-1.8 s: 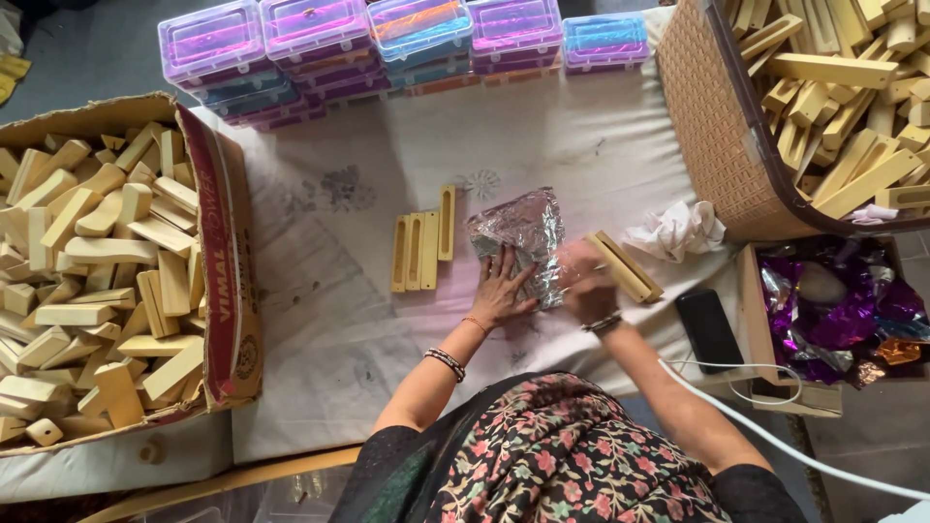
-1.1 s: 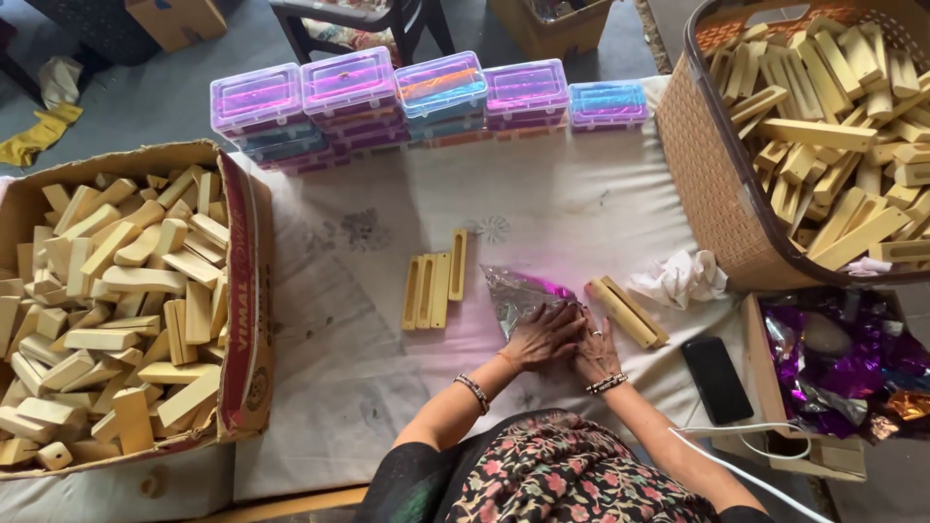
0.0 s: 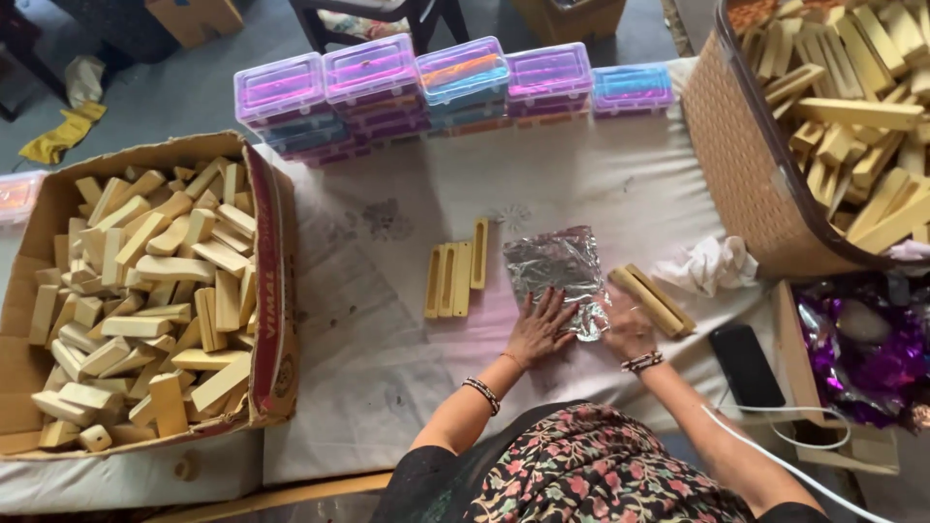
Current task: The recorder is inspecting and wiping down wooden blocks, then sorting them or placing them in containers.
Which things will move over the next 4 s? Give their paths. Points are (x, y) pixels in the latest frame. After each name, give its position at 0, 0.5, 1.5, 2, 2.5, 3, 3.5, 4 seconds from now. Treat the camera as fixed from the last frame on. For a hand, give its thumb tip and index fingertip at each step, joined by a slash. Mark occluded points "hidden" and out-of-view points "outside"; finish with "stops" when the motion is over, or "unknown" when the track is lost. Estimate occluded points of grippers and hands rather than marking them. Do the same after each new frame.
purple and silver foil sheet: (557, 276) (550, 299) (549, 274) (561, 296) (565, 296) (559, 290) (564, 282) (557, 290)
paired wooden blocks: (651, 301) (632, 298) (639, 304) (642, 297) (673, 272) (644, 272) (558, 288) (550, 295)
left hand: (576, 337)/(579, 302) (563, 339)/(560, 305) (569, 339)/(571, 304) (570, 341)/(572, 306) (573, 342)/(574, 307) (574, 343)/(577, 306) (572, 340)/(581, 307) (550, 308)/(542, 279)
right hand: (602, 329)/(593, 297) (627, 315)/(651, 281) (630, 318)/(645, 289) (636, 313)/(651, 284) (669, 279)/(687, 257) (651, 286)/(659, 269) (572, 308)/(572, 282) (583, 316)/(569, 286)

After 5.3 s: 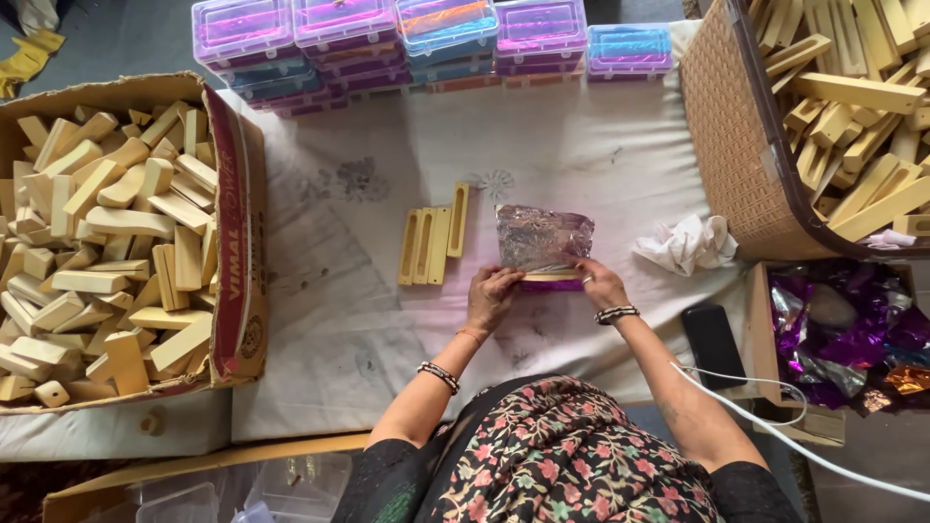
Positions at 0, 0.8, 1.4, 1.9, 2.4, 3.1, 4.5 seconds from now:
purple and silver foil sheet: (545, 247) (544, 253) (545, 240) (552, 242) (546, 241) (547, 233) (545, 271)
left hand: (515, 285)/(522, 275) (514, 275)/(523, 260) (517, 266)/(526, 266) (521, 281)/(529, 263) (519, 280)/(529, 263) (519, 255)/(527, 246) (520, 285)/(524, 269)
right hand: (584, 270)/(572, 259) (574, 284)/(571, 265) (573, 268)/(582, 259) (599, 255)/(601, 248) (567, 283)/(557, 259) (575, 256)/(560, 246) (557, 293)/(561, 276)

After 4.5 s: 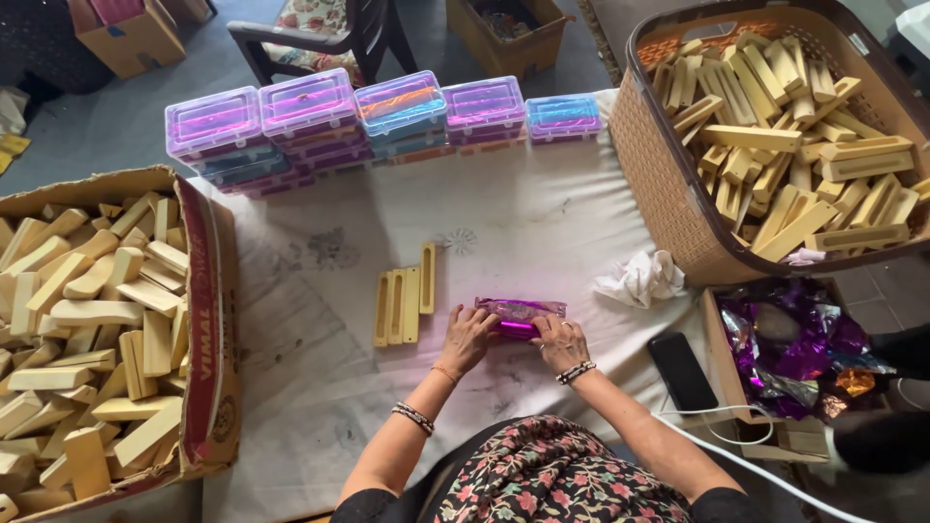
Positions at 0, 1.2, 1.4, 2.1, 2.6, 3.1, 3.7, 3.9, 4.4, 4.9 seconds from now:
purple and silver foil sheet: (519, 318) (520, 324) (520, 334) (524, 331) (536, 298) (524, 290) (507, 312) (505, 312) (582, 243) (624, 204)
left hand: (497, 334)/(498, 317) (495, 332)/(499, 315) (493, 336)/(498, 320) (497, 336)/(499, 316) (493, 306)/(480, 276) (527, 300)/(530, 281) (510, 301)/(501, 288) (490, 287)/(485, 275) (479, 316)/(478, 310) (483, 331)/(485, 314)
right hand: (533, 339)/(535, 321) (542, 340)/(540, 320) (540, 344)/(540, 326) (545, 346)/(545, 323) (553, 318)/(543, 318) (555, 304)/(539, 295) (525, 339)/(528, 309) (528, 339)/(532, 314) (594, 270)/(603, 253) (622, 228)/(639, 220)

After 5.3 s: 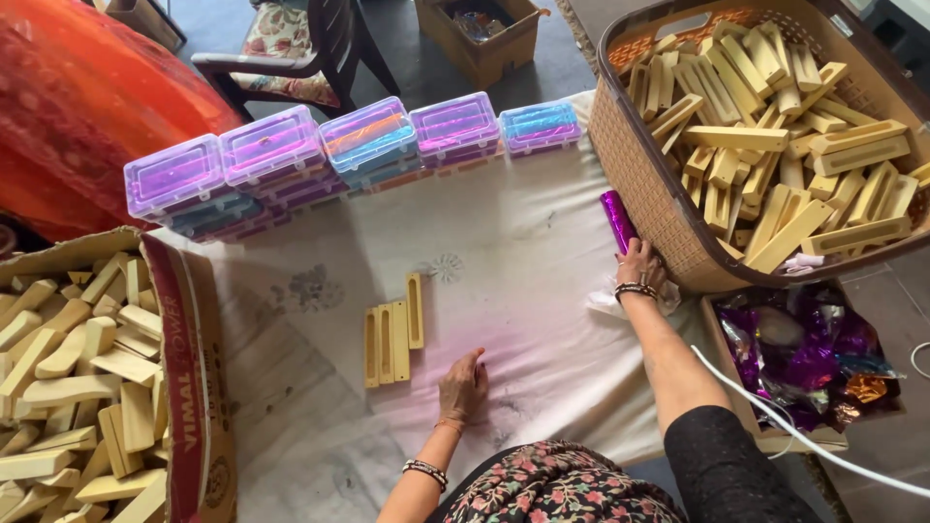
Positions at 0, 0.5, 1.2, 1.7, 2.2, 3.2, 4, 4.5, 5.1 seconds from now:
white wiping cloth: (634, 298) (640, 304) (599, 340) (613, 359) (612, 365) (590, 366) (601, 428) (601, 428) (590, 347)
slotted wooden block: (387, 344) (387, 344) (387, 344) (387, 344) (387, 344) (389, 337) (414, 373) stops
wooden block with small holes: (401, 341) (401, 341) (401, 341) (401, 341) (401, 341) (405, 330) (428, 367) stops
slotted wooden block: (416, 309) (416, 309) (416, 309) (416, 309) (416, 309) (419, 312) (468, 363) stops
left hand: (480, 365)/(481, 349) (482, 365)/(483, 347) (500, 347)/(500, 341) outside outside (437, 349)/(404, 330) (461, 392)/(455, 376) (468, 405)/(461, 392) (467, 405)/(460, 394)
right hand: (616, 252)/(633, 244) (610, 311)/(632, 287) (584, 360)/(580, 334) (602, 378)/(593, 346) (599, 378)/(590, 344) (596, 379)/(590, 345) (561, 422)/(546, 387) (582, 332)/(552, 363) (571, 365)/(572, 332)

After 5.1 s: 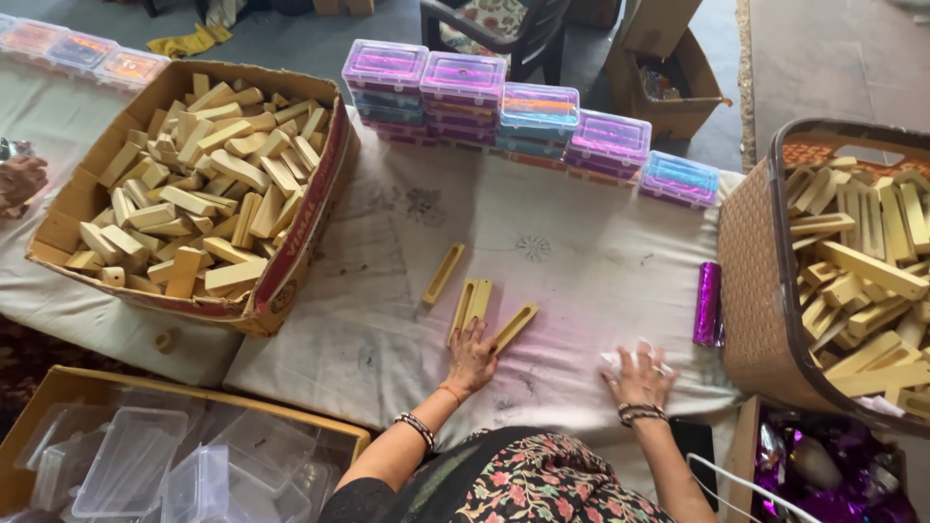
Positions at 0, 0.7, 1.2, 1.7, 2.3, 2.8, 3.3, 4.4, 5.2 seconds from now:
slotted wooden block: (464, 309) (503, 304) (513, 299) (493, 299) (448, 285) stops
wooden block with small holes: (478, 309) (515, 307) (524, 306) (524, 306) (522, 300) (518, 305) (545, 346) (555, 357) (560, 348)
slotted wooden block: (513, 328) (553, 341) (537, 319) (509, 308) (533, 307) (536, 312) (561, 364) (579, 324) (564, 338)
left hand: (495, 357)/(494, 344) (522, 351)/(527, 344) (512, 342)/(513, 330) (476, 322)/(480, 311) (510, 325)/(502, 314) (514, 334)/(507, 324) (529, 358)/(521, 348) (534, 353)/(533, 325) (532, 346)/(546, 320)
right hand: (600, 376)/(616, 351) (621, 385)/(637, 364) (623, 389)/(636, 367) (622, 391)/(636, 369) (623, 390)/(637, 369) (630, 391)/(640, 369) (606, 389)/(627, 364) (590, 343)/(594, 325) (570, 353)/(579, 328)

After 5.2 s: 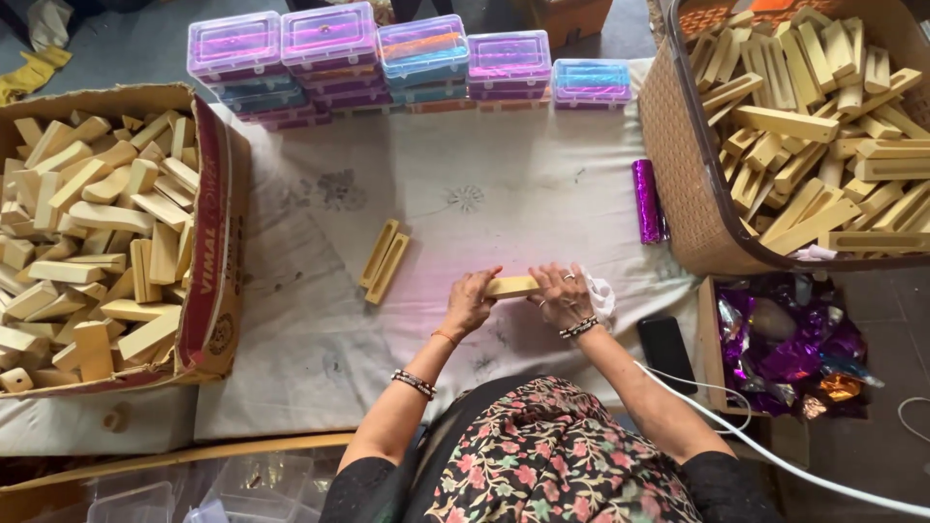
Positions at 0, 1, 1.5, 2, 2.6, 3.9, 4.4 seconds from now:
white wiping cloth: (597, 296) (513, 290) (505, 284) (567, 269) (584, 283) (553, 280) (569, 269)
wooden block with small holes: (520, 295) hidden hidden hidden (533, 289) (550, 268) (551, 277)
slotted wooden block: (520, 285) (536, 286) (539, 287) (535, 296) (541, 299) (561, 270) (562, 272)
left hand: (493, 301)/(499, 271) (507, 316)/(496, 296) (502, 316)/(494, 299) (509, 319)/(502, 300) (511, 311)/(511, 320) (534, 303)/(531, 294) (543, 307)/(542, 313)
right hand: (531, 296)/(532, 270) (514, 315)/(507, 278) (523, 298)/(520, 276) (576, 284)/(575, 268) (587, 302)/(587, 279) (553, 268)/(542, 278) (555, 261)/(554, 265)

